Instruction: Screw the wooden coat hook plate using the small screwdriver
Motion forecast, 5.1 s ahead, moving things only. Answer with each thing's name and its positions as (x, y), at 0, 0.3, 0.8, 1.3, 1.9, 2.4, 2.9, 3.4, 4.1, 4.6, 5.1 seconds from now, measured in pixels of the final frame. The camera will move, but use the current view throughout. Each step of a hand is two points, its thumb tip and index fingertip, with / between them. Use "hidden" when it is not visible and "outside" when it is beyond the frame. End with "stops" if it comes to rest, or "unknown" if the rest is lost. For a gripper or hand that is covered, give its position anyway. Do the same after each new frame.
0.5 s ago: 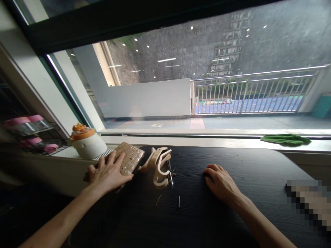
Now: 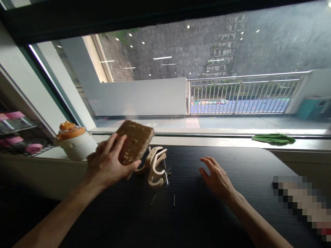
taped brown cardboard block: (129, 145) (192, 147) (204, 150) (201, 149) (196, 150) (199, 159) (194, 156) (198, 158) (214, 160) (214, 158) (210, 169)
left hand: (139, 159)/(127, 137) (196, 167)/(185, 141) (186, 159)/(185, 152) (183, 160)/(180, 151) (176, 156)/(183, 153) (177, 160)/(181, 157) (172, 155)/(180, 156) (180, 158)/(181, 154) (178, 157)/(177, 151) (181, 159)/(181, 154) (183, 175)/(192, 160)
right hand: (203, 170)/(201, 160) (203, 163)/(201, 151) (214, 156)/(208, 149) (213, 157)/(206, 150) (211, 163)/(202, 156) (220, 152)/(216, 148) (216, 155)/(211, 152) (217, 154)/(212, 153) (229, 155)/(226, 162) (232, 152)/(228, 161) (229, 157)/(224, 159)

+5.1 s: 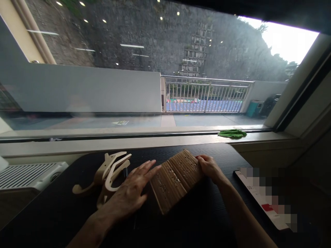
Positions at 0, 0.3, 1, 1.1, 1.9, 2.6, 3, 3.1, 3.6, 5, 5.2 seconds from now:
taped brown cardboard block: (176, 180) (178, 173) (170, 163) (171, 163) (176, 177) (169, 181) (171, 177) stops
wooden coat hook: (111, 170) (111, 170) (111, 170) (111, 170) (111, 170) (112, 170) (124, 150) (141, 154) (158, 164) (161, 175) (160, 175)
left hand: (148, 187)/(160, 167) (154, 184)/(161, 168) (148, 170)/(152, 176) (149, 171)/(153, 176) (108, 166)/(107, 166) (113, 176)/(114, 164) (122, 158)/(125, 150) (140, 161)/(144, 157) (152, 167)/(157, 164) (151, 177)/(155, 164) (152, 177)/(153, 162)
right hand: (199, 157)/(195, 159) (206, 149)/(197, 148) (195, 155)/(193, 165) (194, 155)/(191, 162) (194, 159)/(195, 166) (191, 161)/(191, 165) (196, 156)/(195, 156) (198, 153)/(196, 151) (184, 161)/(184, 148) (164, 184)/(168, 179) (165, 183)/(168, 179)

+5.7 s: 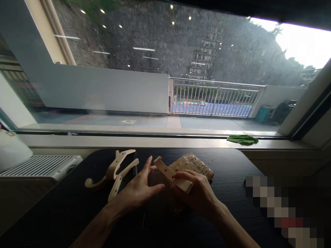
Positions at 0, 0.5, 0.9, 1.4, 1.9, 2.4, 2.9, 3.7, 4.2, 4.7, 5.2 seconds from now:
taped brown cardboard block: (185, 179) (183, 178) (186, 182) (187, 188) stops
wooden coat hook: (170, 175) (171, 182) (171, 184) (168, 182) (169, 183) (171, 194) stops
small black-handled screwdriver: (136, 171) (136, 171) (136, 171) (136, 171) (134, 181) (149, 185) (167, 193) (205, 155) (205, 157) (205, 158) (203, 160)
left hand: (162, 184)/(150, 157) (175, 211)/(164, 159) (168, 211)/(168, 163) (143, 172)/(140, 163) (141, 172)/(141, 162) (154, 180)/(162, 173) (172, 180)/(176, 182) (114, 224)/(110, 231) (145, 218)/(151, 222) (136, 189)/(138, 186) (144, 181)/(146, 179)
right hand: (177, 188)/(175, 178) (182, 196)/(175, 189) (183, 199)/(171, 194) (183, 198)/(171, 189) (182, 195)/(172, 194) (186, 181)/(181, 162) (177, 198)/(168, 181) (206, 157)/(207, 153) (205, 159)/(207, 155) (204, 160)/(206, 156) (203, 161)/(205, 157)

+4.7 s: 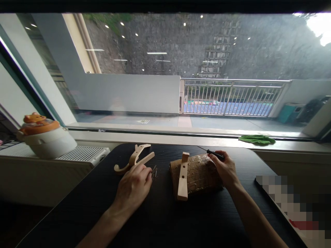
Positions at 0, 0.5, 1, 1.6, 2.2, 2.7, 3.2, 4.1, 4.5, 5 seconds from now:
taped brown cardboard block: (197, 176) (197, 176) (197, 176) (197, 176) (197, 176) (191, 179) (189, 184) stops
wooden coat hook: (184, 175) (184, 175) (184, 175) (184, 175) (184, 175) (184, 175) (173, 173) (175, 168) (165, 177) (163, 177)
wooden coat hook: (132, 159) (132, 159) (122, 157) (122, 153) stops
wooden coat hook: (143, 162) (143, 162) (133, 160) (125, 166) stops
small black-handled screwdriver: (212, 152) (210, 154) (209, 155) (205, 156) (216, 146) (200, 153) (179, 154) (178, 152) (169, 159) (169, 159)
left hand: (152, 175)/(153, 173) (158, 170)/(160, 169) (143, 167)/(145, 164) (135, 163)/(134, 166) (151, 149)/(148, 150) (165, 157)/(167, 154) (167, 161)/(170, 157) (162, 159)/(167, 155) stops
right hand: (212, 156)/(214, 152) (211, 157)/(213, 153) (210, 157)/(212, 154) (207, 159)/(209, 155) (221, 147)/(220, 144) (198, 158)/(198, 158) (177, 164)/(175, 153) (180, 155)/(176, 152) (173, 164)/(171, 160) (172, 165)/(169, 154)

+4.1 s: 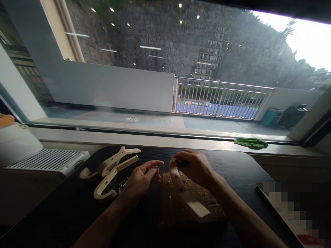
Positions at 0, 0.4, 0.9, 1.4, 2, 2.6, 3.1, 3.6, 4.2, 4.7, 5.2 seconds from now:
wooden coat hook: (181, 188) (166, 201) (163, 203) (163, 203) (165, 200) (168, 198) (163, 199) (162, 200) (165, 200) stops
small black-handled screwdriver: (182, 163) (172, 172) (173, 173) (174, 172) (173, 170) stops
left hand: (158, 168)/(163, 163) (158, 166)/(162, 162) (159, 168)/(162, 164) (163, 169)/(164, 167) (167, 181)/(170, 173) (167, 180)/(169, 178) (164, 177)/(171, 170) (164, 177)/(170, 173) (166, 179)/(170, 183) (168, 178)/(172, 184) (169, 179)/(173, 183)
right hand: (180, 164)/(175, 159) (172, 174)/(169, 169) (170, 176)/(167, 162) (170, 175)/(165, 169) (169, 173)/(166, 167) (169, 173)/(165, 166) (170, 172)/(166, 167) (170, 175)/(165, 167) stops

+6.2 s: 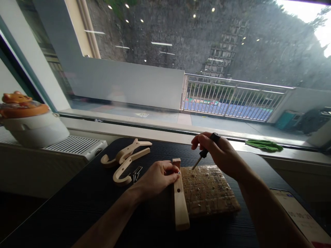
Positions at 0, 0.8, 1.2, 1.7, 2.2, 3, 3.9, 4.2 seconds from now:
small black-handled screwdriver: (204, 152) (195, 151) (194, 152) (193, 153) (192, 153) stops
right hand: (201, 138)/(194, 146) (192, 156)/(190, 147) (191, 157)/(189, 153) (191, 158)/(189, 153) stops

